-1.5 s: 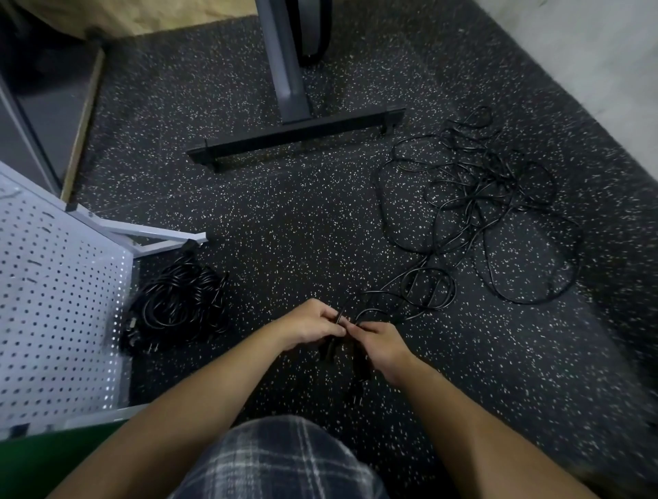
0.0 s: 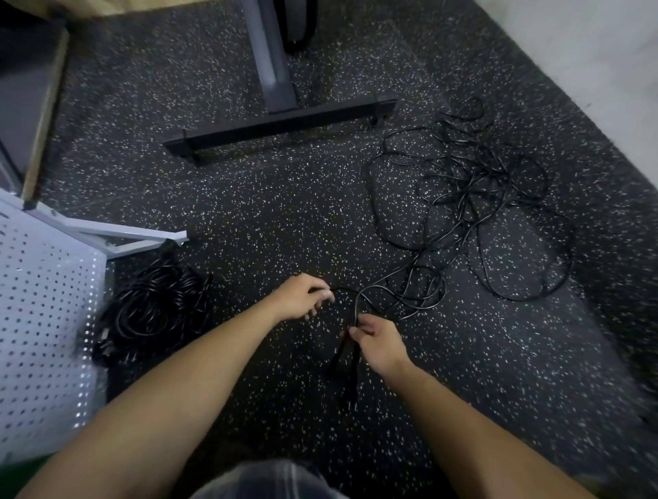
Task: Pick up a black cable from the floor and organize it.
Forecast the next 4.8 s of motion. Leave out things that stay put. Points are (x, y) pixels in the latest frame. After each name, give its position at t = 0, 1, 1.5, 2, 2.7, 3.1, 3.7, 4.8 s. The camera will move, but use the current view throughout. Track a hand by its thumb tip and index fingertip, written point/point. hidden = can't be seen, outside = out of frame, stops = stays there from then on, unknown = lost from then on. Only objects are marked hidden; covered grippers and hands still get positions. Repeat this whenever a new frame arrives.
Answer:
long black power cable: (450, 228) (452, 230) (460, 217) (504, 340) outside hidden hidden (346, 89)
left hand: (326, 291)/(332, 301) (347, 336)/(356, 342) (353, 322)/(366, 352) (382, 231)/(416, 151) unknown
right hand: (353, 330)/(345, 326) (361, 302)/(358, 291) (367, 294)/(370, 284) (462, 158)/(452, 217) unknown

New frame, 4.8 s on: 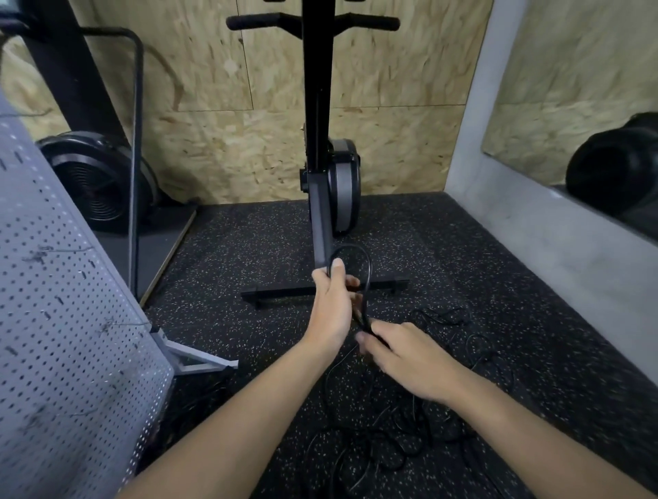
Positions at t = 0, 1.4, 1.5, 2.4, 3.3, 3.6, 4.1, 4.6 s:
long black power cable: (365, 314) (412, 363) (403, 347) (391, 351) (398, 322) (387, 315) (397, 304) (442, 340)
left hand: (334, 260)/(344, 274) (395, 354)/(382, 337) (397, 348)/(382, 323) (388, 358)/(376, 361) (373, 330)/(371, 340) (357, 309)/(370, 305) (367, 318)/(371, 284) (400, 375)/(405, 382)
right hand: (355, 335)/(369, 355) (407, 323)/(410, 337) (390, 362)/(399, 357) (398, 362)/(402, 374) (420, 327)/(423, 349) (400, 333)/(387, 342) (395, 318)/(392, 338) (447, 276)/(439, 288)

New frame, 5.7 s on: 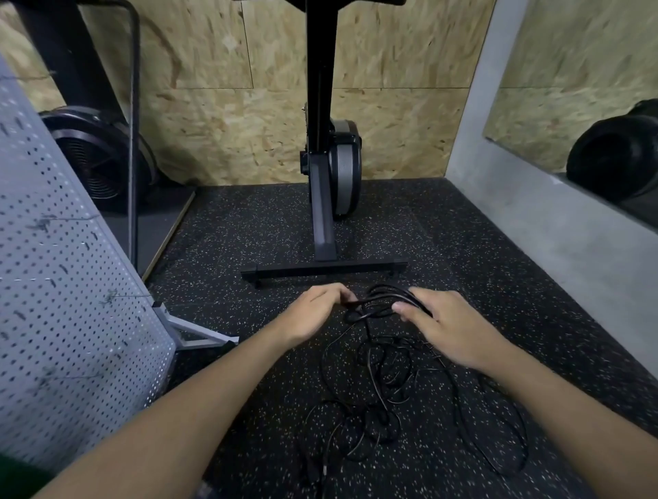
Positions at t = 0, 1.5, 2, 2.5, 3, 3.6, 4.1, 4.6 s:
long black power cable: (386, 303) (428, 303) (406, 299) (396, 313) (402, 280) (399, 282) (419, 272) (450, 268)
left hand: (338, 293)/(358, 304) (396, 370)/(403, 371) (395, 305)/(381, 304) (396, 298)/(368, 279) (354, 299)/(370, 291) (376, 290)/(393, 294) (400, 366)/(415, 350) (395, 355)/(385, 371)
right hand: (396, 302)/(403, 320) (419, 266)/(407, 279) (413, 290)/(422, 306) (395, 321)/(415, 340) (409, 288)/(413, 309) (407, 294)/(399, 300) (403, 274)/(394, 286) (433, 262)/(422, 262)

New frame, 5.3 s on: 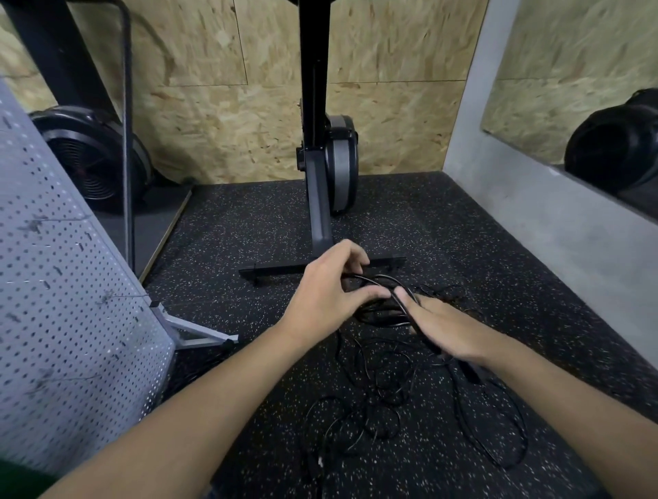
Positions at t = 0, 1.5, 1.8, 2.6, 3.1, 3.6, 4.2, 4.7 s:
long black power cable: (389, 306) (385, 305) (399, 283) (396, 285) (435, 258) (387, 315) (401, 279) (404, 276)
left hand: (387, 289)/(366, 269) (370, 334)/(369, 298) (357, 282)/(371, 287) (374, 291)/(390, 282) (381, 348)/(377, 355) (391, 294)/(375, 285) (356, 295)/(363, 299) (376, 287)/(377, 281)
right hand: (395, 283)/(387, 296) (397, 322)/(413, 331) (395, 298)/(392, 301) (388, 304)/(387, 309) (421, 270)/(425, 284) (383, 297)/(379, 303) (403, 281)/(410, 305) (390, 297)/(382, 280)

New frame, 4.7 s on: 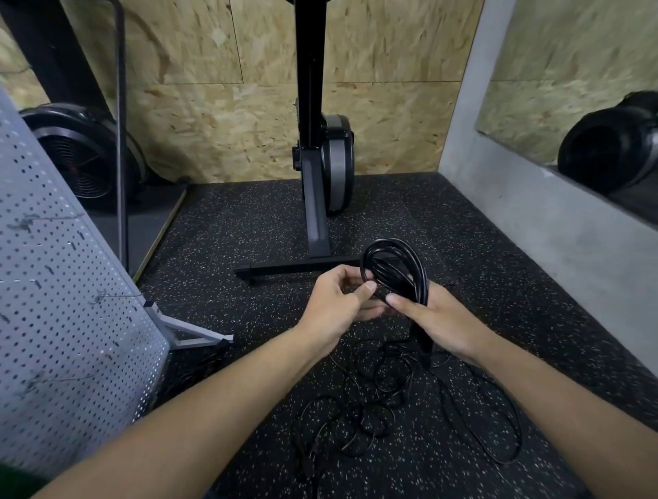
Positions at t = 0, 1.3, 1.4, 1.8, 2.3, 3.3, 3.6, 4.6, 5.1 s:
long black power cable: (399, 276) (411, 284) (398, 296) (390, 300) (393, 287) (406, 270) (426, 256) (394, 302) (412, 266)
left hand: (371, 286)/(372, 281) (395, 307)/(387, 306) (390, 293)/(381, 287) (386, 279)/(364, 262) (367, 313)/(376, 293) (371, 296)/(391, 288) (397, 371)/(402, 375) (392, 287)/(376, 267) (363, 290)/(364, 295)
right hand: (385, 296)/(377, 280) (408, 279)/(421, 286) (398, 281)/(406, 280) (390, 311)/(410, 327) (394, 300)/(409, 315) (393, 299)/(390, 295) (400, 266)/(396, 264) (384, 314)/(399, 331) (405, 275)/(409, 297)

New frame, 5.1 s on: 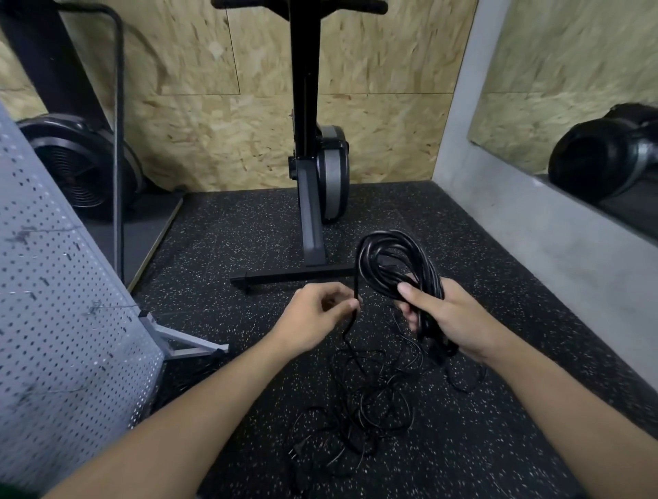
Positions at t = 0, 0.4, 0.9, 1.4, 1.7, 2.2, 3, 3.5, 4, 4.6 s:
long black power cable: (403, 276) (397, 273) (419, 268) (438, 270) (386, 312) (387, 285) (412, 282) (431, 274) (432, 272) (385, 304)
left hand: (356, 299)/(357, 304) (374, 296)/(373, 301) (395, 361)/(402, 346) (377, 317)/(368, 323) (382, 281)/(362, 272) (336, 312)/(358, 312) (399, 310)/(381, 314) (386, 358)/(389, 359) (383, 318)/(369, 321) (374, 283)/(359, 278)
right hand: (396, 285)/(400, 306) (385, 290)/(374, 280) (399, 274)/(393, 280) (425, 279)/(430, 274) (381, 282)/(368, 305) (390, 290)/(389, 302) (385, 301)/(384, 292) (406, 288)/(409, 276) (413, 295)/(444, 246) (385, 309)/(386, 312)

